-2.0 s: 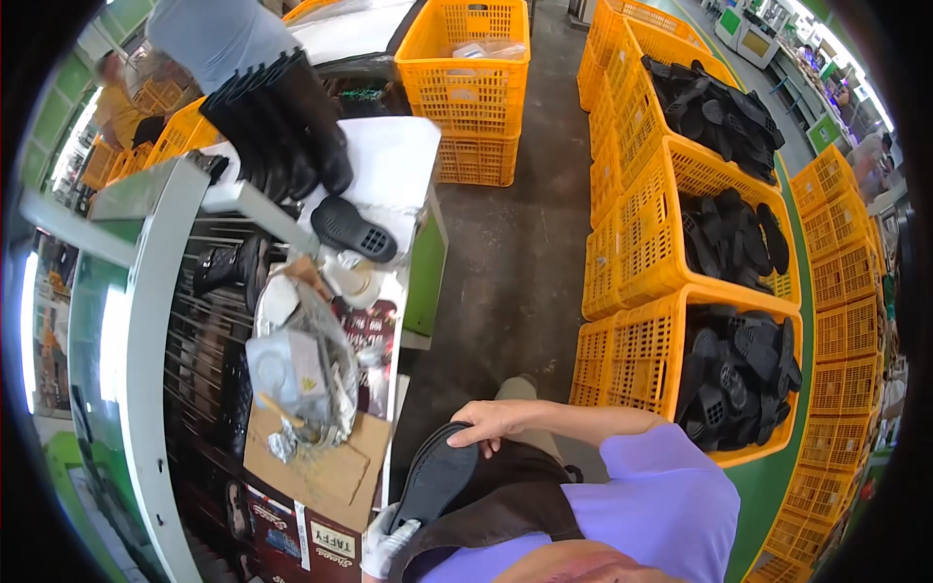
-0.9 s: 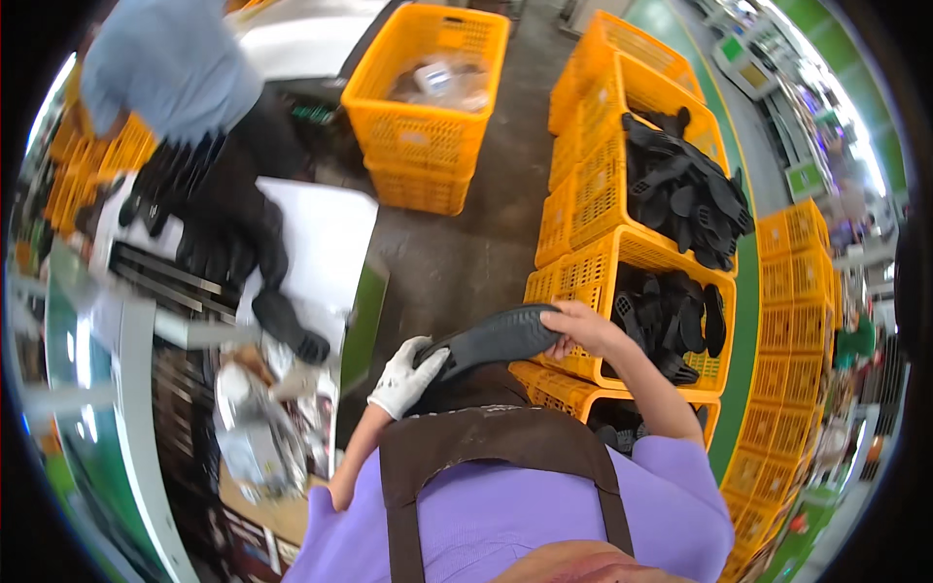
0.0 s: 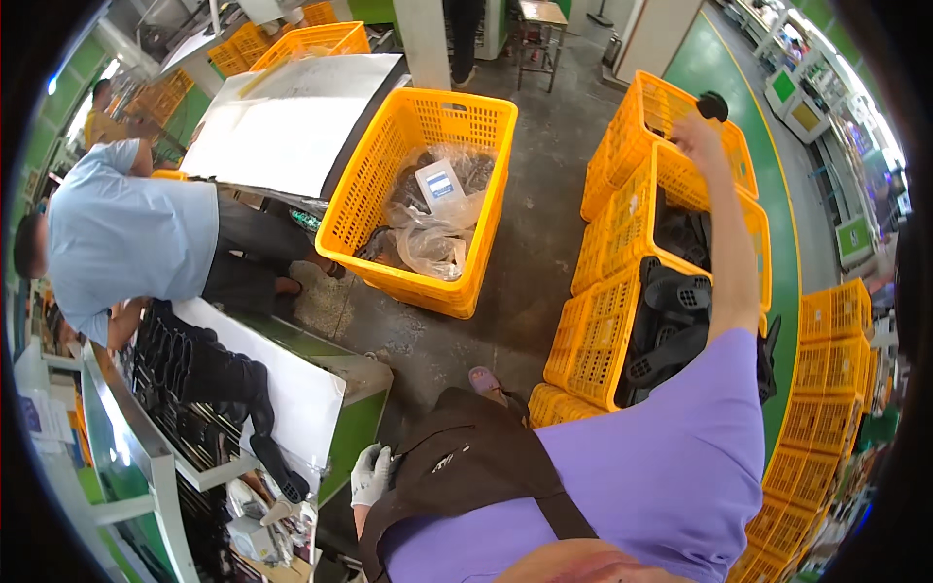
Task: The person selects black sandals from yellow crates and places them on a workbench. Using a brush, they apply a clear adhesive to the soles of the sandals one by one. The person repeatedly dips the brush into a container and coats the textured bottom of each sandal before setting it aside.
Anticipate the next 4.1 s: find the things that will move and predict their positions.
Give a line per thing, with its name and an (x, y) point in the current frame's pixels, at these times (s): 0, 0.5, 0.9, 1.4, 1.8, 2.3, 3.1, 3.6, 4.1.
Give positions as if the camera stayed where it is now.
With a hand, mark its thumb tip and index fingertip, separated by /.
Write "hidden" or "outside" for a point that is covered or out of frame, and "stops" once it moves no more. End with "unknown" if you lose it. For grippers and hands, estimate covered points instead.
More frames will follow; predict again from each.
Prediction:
left hand: (385, 453)/(380, 450) (397, 502)/(395, 499) outside outside outside outside outside outside outside
right hand: (686, 119)/(677, 126) (476, 397)/(481, 395) (377, 471)/(379, 466) (368, 574)/(365, 567) outside outside outside outside outside

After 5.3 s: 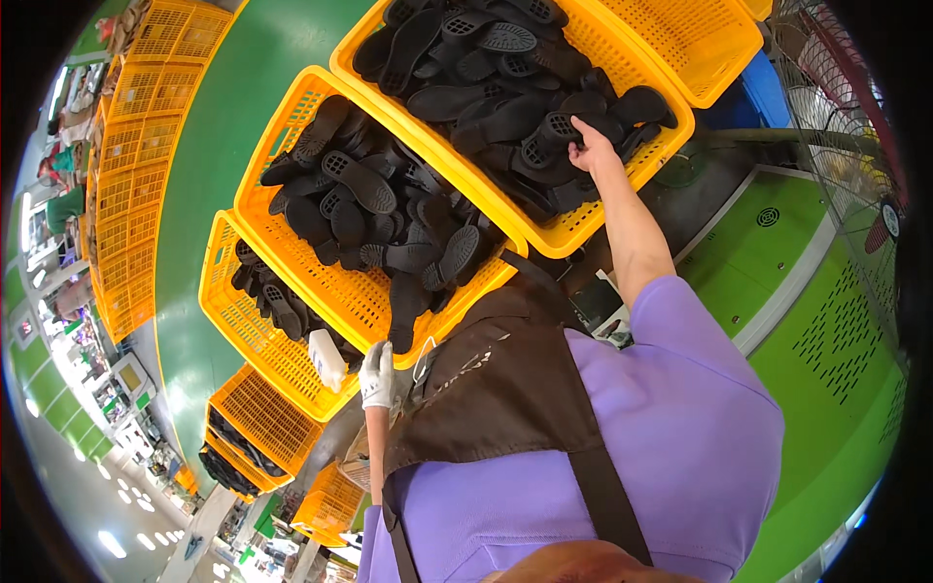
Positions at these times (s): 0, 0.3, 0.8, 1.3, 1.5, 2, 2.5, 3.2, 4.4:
stack of black soles: (566, 128) (571, 128) (495, 200) (479, 191) (481, 204) (466, 226) (459, 225) (497, 218) (462, 280)
left hand: (388, 349)/(385, 343) (396, 315)/(395, 306) (459, 204)/(496, 192) (432, 204)/(475, 187) (419, 204)/(462, 183) (421, 215)/(477, 194) (443, 217)/(464, 197) (443, 185)/(488, 169) (431, 290)/(448, 264)
right hand: (571, 117)/(574, 128) (564, 120)/(565, 122) (507, 222)/(499, 182) (478, 213)/(481, 175) (482, 211)/(475, 200) (554, 143)/(568, 147) (656, 102)/(664, 96) (506, 160)/(514, 140) outside

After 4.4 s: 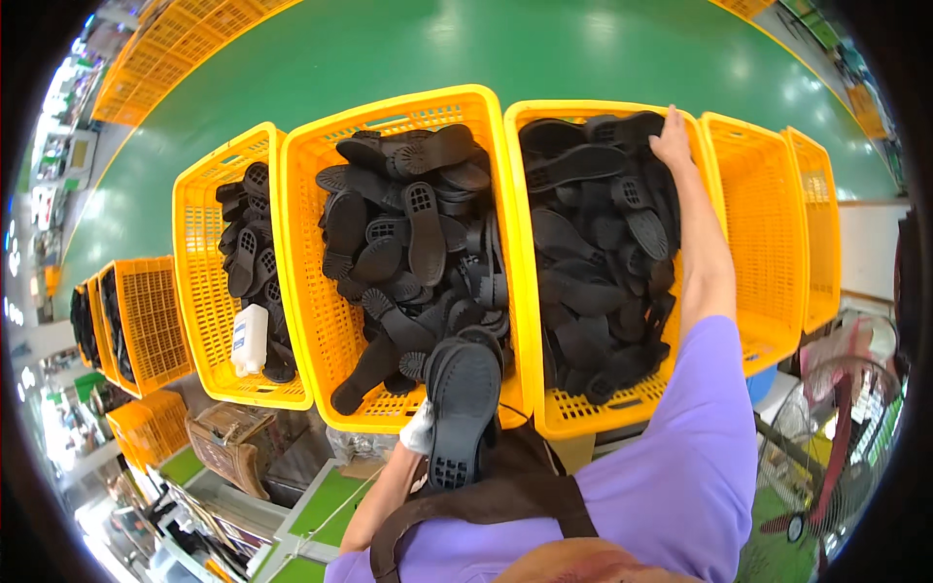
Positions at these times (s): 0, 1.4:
stack of black soles: (462, 408) (482, 342)
left hand: (433, 403)/(453, 379) (439, 331)/(479, 323)
right hand: (656, 135)/(675, 105) (658, 195)/(654, 172)

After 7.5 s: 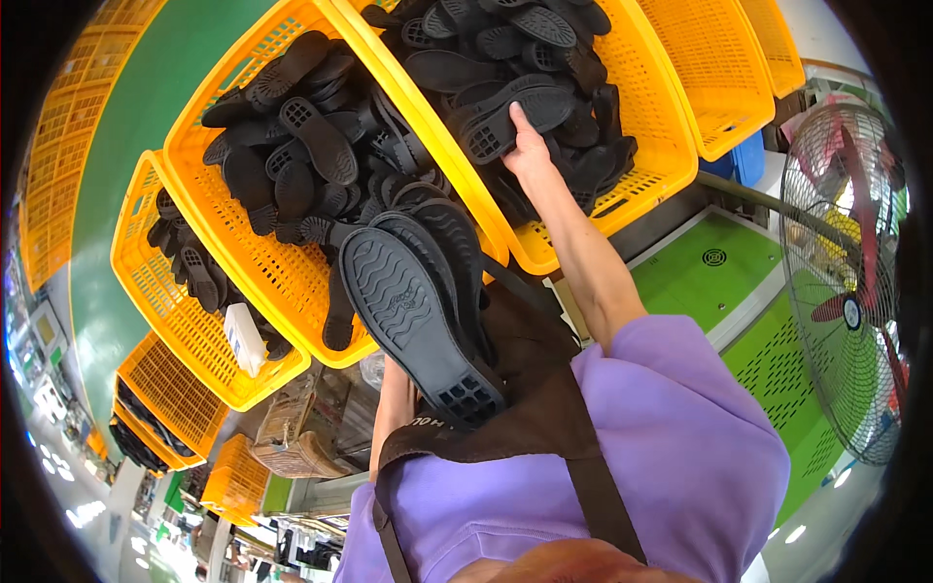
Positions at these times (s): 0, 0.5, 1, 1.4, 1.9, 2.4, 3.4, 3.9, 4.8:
stack of black soles: hidden hidden hidden (411, 236) (267, 383) (239, 434) (309, 525) (316, 551) (362, 516)
small bunch of black soles: (510, 117) (605, 137) hidden hidden hidden (201, 451) (289, 531) (302, 559) hidden
right hand: (517, 104)/(509, 107) (608, 116)/(596, 120) (589, 156)/(587, 164) (621, 160)/(609, 154) (231, 367)/(238, 333) (212, 459)/(218, 444) (286, 536)/(295, 528) (301, 563)/(308, 556) (354, 522)/(352, 512)

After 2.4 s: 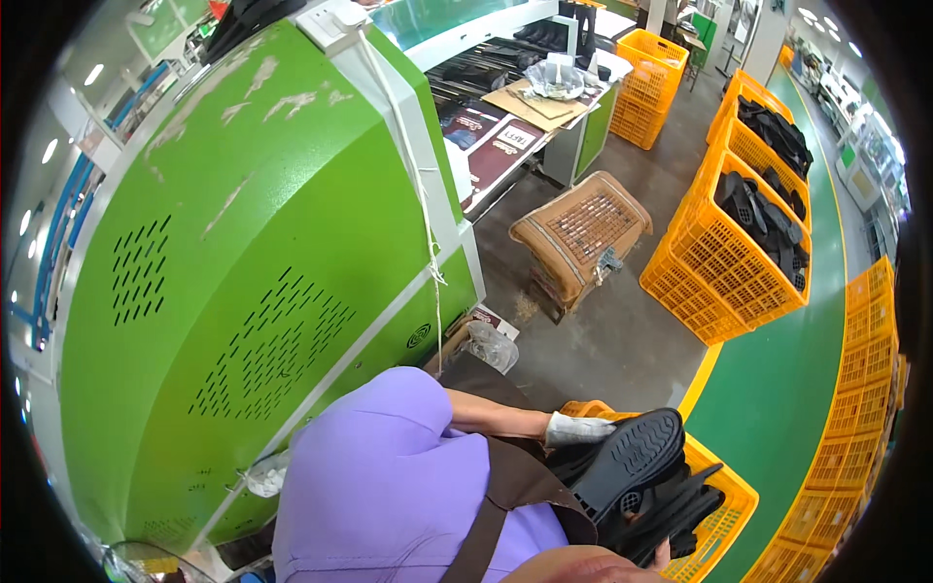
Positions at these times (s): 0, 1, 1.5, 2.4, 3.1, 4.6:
stack of black soles: (634, 474) (561, 190) (545, 136) (481, 148) stops
small bunch of black soles: (674, 513) (595, 177) (569, 113) hidden hidden hidden
left hand: (608, 428)/(617, 422) (524, 185)/(538, 193) (506, 144)/(521, 143) (494, 149)/(454, 156) (493, 151)/(456, 156) (532, 135)/(531, 135)
right hand: (660, 515)/(656, 496) (600, 172)/(584, 179) (570, 106)/(558, 117) (490, 140)/(495, 148) (484, 148)/(487, 157) (513, 120)/(519, 129)

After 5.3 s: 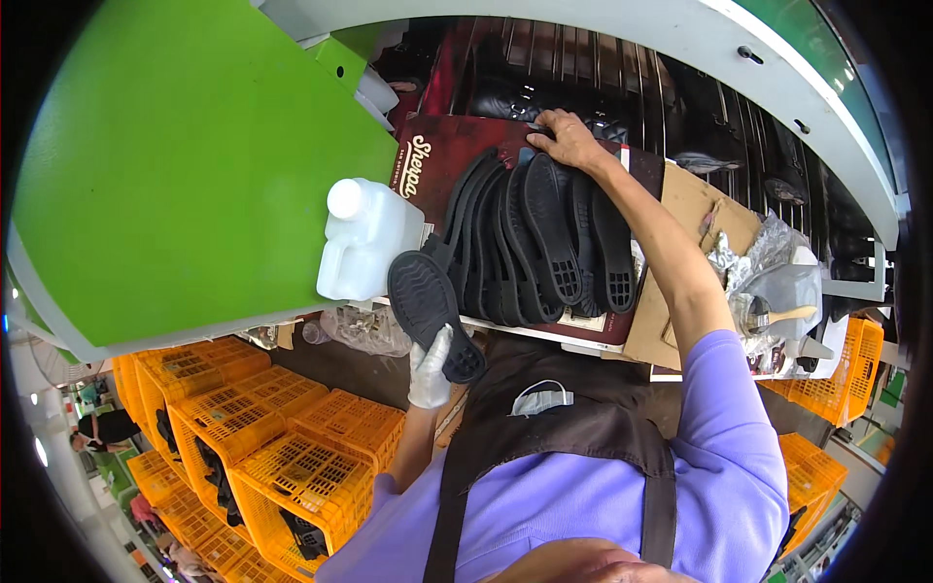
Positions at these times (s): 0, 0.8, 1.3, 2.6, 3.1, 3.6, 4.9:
black rubber sole: (433, 313) (437, 335) (423, 348) (715, 316) (704, 308) (690, 283) (701, 254)
wooden-handled glue brush: (783, 315) (783, 315) (783, 315) (774, 332) (776, 348) (769, 354) (785, 343)
small metal tool: (538, 128) (538, 147) (565, 151) hidden hidden hidden hidden
left hand: (444, 335)/(449, 318) (449, 348)/(455, 333) (436, 368)/(440, 350) (701, 301)/(716, 317) (709, 354)/(713, 298) (700, 337)/(702, 269) (733, 292)/(738, 254)
right hand: (530, 139)/(537, 122) (531, 158)/(535, 141) (586, 165)/(581, 156) (770, 325)/(771, 325) (770, 333)/(766, 342) (765, 355)/(765, 345) (782, 354)/(794, 338)

